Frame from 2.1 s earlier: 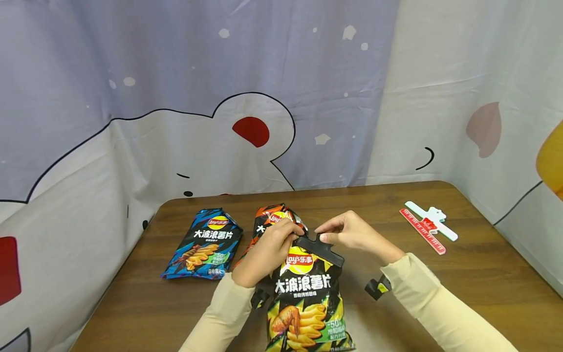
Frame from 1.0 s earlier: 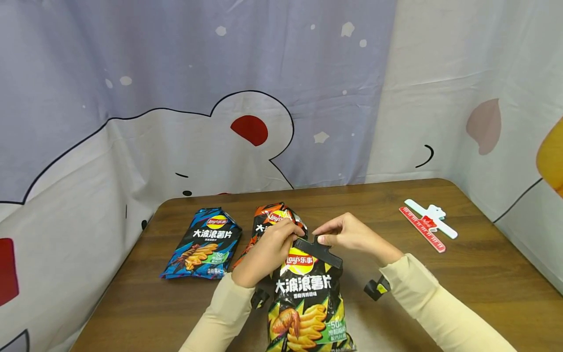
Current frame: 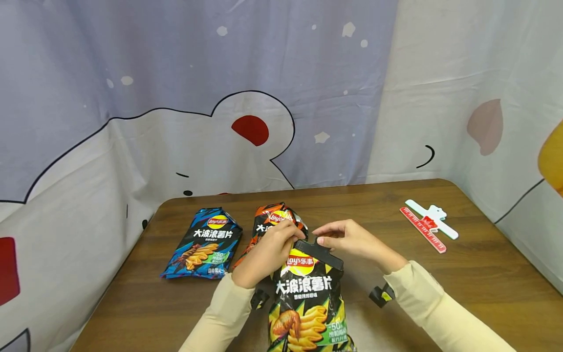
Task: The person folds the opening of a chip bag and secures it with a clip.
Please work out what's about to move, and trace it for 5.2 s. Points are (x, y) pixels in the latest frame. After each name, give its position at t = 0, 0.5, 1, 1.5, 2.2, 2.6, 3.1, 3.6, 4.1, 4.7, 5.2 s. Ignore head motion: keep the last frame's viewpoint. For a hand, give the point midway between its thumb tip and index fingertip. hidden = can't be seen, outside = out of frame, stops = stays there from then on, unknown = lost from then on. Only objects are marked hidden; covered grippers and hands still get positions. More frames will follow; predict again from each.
yellow and black chip bag: (308, 302) (308, 302) (307, 303) (307, 302) (310, 299) (317, 297) (325, 293) (332, 289) (337, 285) (343, 278) (348, 270)
black bag clip: (319, 252) (320, 253) (320, 254) (319, 252) (321, 251) (327, 249) (334, 247) (341, 243) (346, 239) (352, 234) (357, 228)
left hand: (300, 237) (301, 237) (302, 238) (302, 238) (304, 234) (304, 232) (304, 228) (305, 227) (300, 225) (301, 224) (307, 228)
right hand: (315, 237) (316, 238) (320, 241) (323, 248) (327, 248) (333, 246) (339, 243) (345, 238) (350, 235) (356, 229) (362, 224)

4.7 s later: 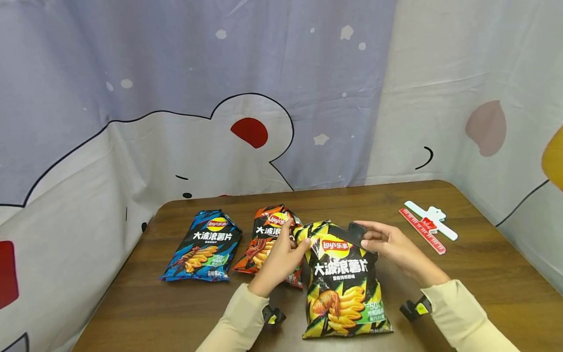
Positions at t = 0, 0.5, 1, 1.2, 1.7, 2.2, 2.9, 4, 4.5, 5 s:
yellow and black chip bag: (343, 280) (347, 271) (350, 265) (353, 262) (360, 256) (365, 253) (367, 250) stops
black bag clip: (352, 236) (356, 230) (358, 223) (359, 221) (363, 216) (367, 215) (369, 214) stops
left hand: (301, 226) (306, 230) (311, 232) (314, 234) (323, 233) (329, 231) (332, 228) (342, 234) (342, 235) (338, 232)
right hand: (356, 230) (362, 225) (365, 222) (366, 220) (369, 217) (372, 214) (375, 213) (380, 216) (380, 215) (380, 208)

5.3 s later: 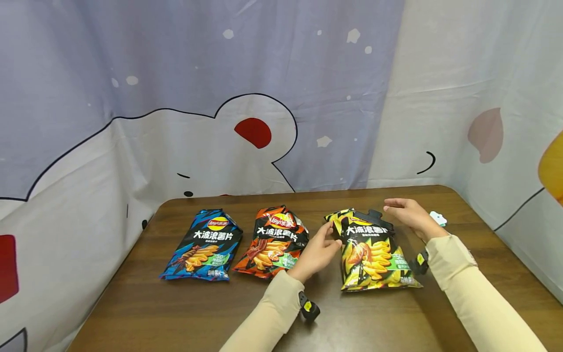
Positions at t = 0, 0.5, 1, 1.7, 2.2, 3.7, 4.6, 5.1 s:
left hand: (335, 229) (320, 218) (304, 213) (283, 212) (267, 210) (259, 217) stops
right hand: (381, 203) (380, 190) (371, 189) (352, 198) (343, 207) (311, 232) (302, 237) (303, 237)

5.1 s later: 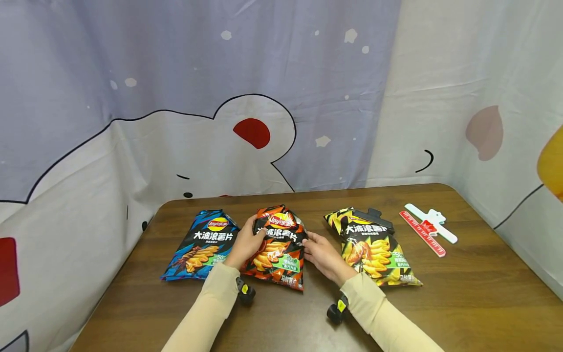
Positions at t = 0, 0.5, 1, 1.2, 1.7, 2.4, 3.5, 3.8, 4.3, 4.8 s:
red and black chip bag: (276, 247) (276, 247) (276, 249) (276, 249) (278, 250) (281, 255) (286, 271) (286, 273) (287, 275) (288, 278)

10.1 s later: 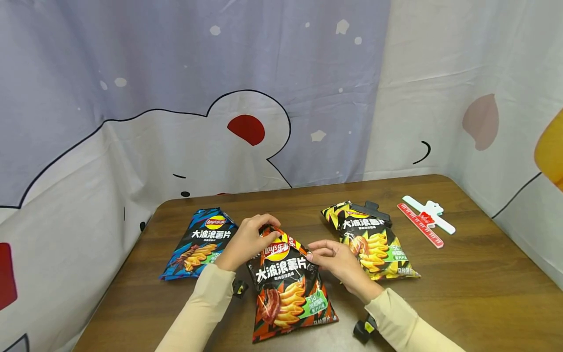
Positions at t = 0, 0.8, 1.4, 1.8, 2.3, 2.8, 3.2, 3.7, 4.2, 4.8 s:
right hand: (307, 251) (306, 252) (305, 249) (308, 241) (315, 230) (336, 214) (353, 205) (372, 200) (389, 200) (408, 205)

